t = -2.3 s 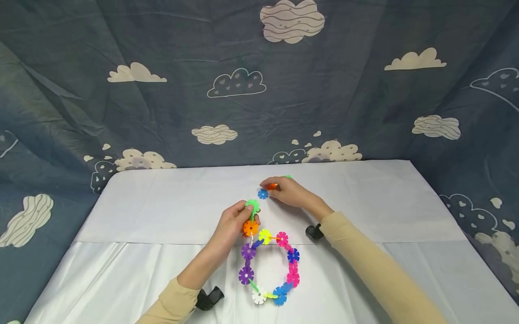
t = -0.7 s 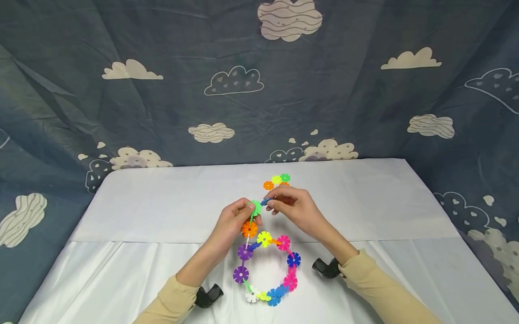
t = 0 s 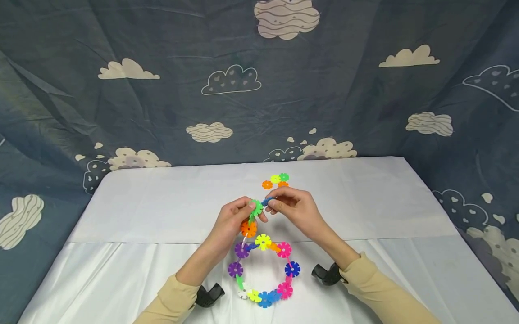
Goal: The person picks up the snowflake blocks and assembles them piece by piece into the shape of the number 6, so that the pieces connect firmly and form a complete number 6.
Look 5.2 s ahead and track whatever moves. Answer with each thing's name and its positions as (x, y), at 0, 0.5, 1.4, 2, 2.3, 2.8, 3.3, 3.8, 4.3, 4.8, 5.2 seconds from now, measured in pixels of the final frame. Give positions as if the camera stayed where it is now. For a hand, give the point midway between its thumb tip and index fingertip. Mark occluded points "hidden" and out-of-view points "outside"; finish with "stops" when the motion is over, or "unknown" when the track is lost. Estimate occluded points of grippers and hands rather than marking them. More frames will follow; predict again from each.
blue snowflake block: (266, 202) (265, 205) (260, 206) (254, 204) (254, 201) (257, 203) (258, 203) (261, 206) (261, 210) (259, 210) (252, 208)
orange snowflake block: (283, 184) (283, 184) (283, 184) (283, 184) (283, 188) (287, 192) (280, 193) (272, 198) (271, 203) (268, 205) (261, 200)
left hand: (266, 207) (267, 210) (260, 212) (255, 211) (255, 209) (257, 209) (258, 209) (260, 212) (261, 214) (262, 211) (265, 204)
right hand: (276, 201) (275, 206) (284, 190) (293, 182) (289, 188) (292, 192) (287, 193) (277, 197) (276, 202) (273, 203) (271, 196)

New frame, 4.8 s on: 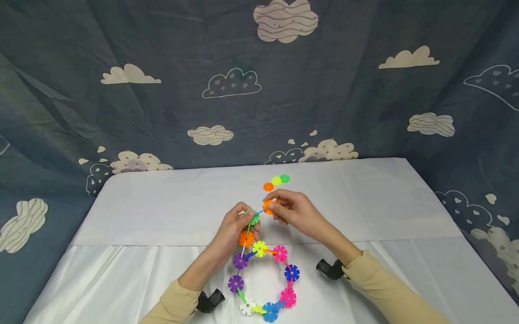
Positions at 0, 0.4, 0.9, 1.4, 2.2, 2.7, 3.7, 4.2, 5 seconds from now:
multicolored snowflake block assembly: (262, 266) (262, 266) (259, 267) (259, 267) (261, 268) (261, 268) (265, 250) stops
blue snowflake block: (259, 212) (253, 210) (249, 210) (249, 210) (252, 210) (253, 211) hidden hidden hidden
orange snowflake block: (268, 207) (261, 203) (256, 203) (255, 202) (258, 202) (259, 203) (258, 189) stops
orange snowflake block: (268, 187) (268, 187) (269, 187) (272, 189) (270, 201) (271, 202) (268, 186) stops
left hand: (263, 213) (265, 206) (261, 205) (260, 204) (264, 203) (265, 205) (267, 191) stops
right hand: (274, 205) (272, 198) (278, 184) (277, 190) (280, 203) (280, 206) (275, 189) (297, 175) (292, 183)

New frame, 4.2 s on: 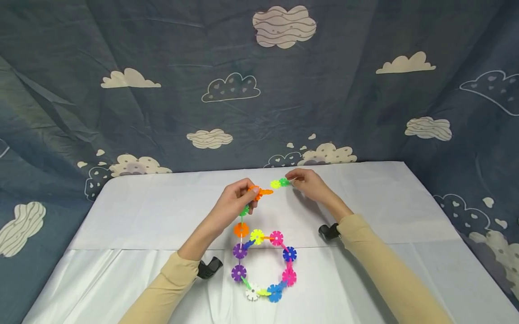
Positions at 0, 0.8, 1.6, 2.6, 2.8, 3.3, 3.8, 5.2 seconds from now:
multicolored snowflake block assembly: (263, 253) (263, 254) (261, 258) (260, 260) (258, 260) (258, 260) (259, 262) (263, 272)
orange snowflake block: (256, 193) (255, 193) (250, 201) (248, 206) (244, 208) (246, 208) (245, 213) (245, 218)
orange snowflake block: (266, 192) (265, 191) (260, 198) (258, 205) (252, 207) (255, 206) (253, 209) (253, 214)
green snowflake block: (284, 182) (285, 184) (283, 190) (268, 205) (261, 206) (263, 205) (263, 205) (264, 214)
yellow snowflake block: (275, 184) (275, 184) (275, 184) (275, 184) (275, 184) (275, 187) (279, 195) (274, 211)
left hand: (267, 193) (264, 193) (259, 199) (259, 204) (253, 204) (257, 203) (261, 203) (270, 210)
right hand: (296, 178) (291, 186) (288, 188) (276, 191) (282, 185) (283, 188) (287, 191) (282, 210)

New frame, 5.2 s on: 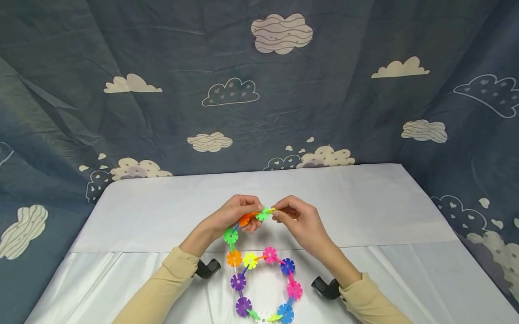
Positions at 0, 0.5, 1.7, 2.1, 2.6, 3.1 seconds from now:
multicolored snowflake block assembly: (263, 273) (265, 266) (273, 262) (273, 260) (269, 246) (266, 239)
blue snowflake block: hidden (238, 218) (252, 215) (248, 213) (245, 203) (252, 201)
orange snowflake block: (245, 220) (245, 210) (258, 207) (254, 205) (252, 196) (258, 198)
orange snowflake block: (253, 215) (253, 207) (267, 205) (263, 202) (260, 194) (266, 197)
green snowflake block: (264, 214) (264, 206) (277, 203) (272, 201) (268, 194) (274, 198)
yellow snowflake block: (272, 211) (271, 203) (285, 202) (281, 199) (277, 194) (282, 199)
left hand: (270, 212) (271, 202) (262, 219) (259, 216) (256, 205) (260, 203)
right hand: (281, 211) (281, 204) (293, 200) (289, 254) (287, 245) (285, 235)

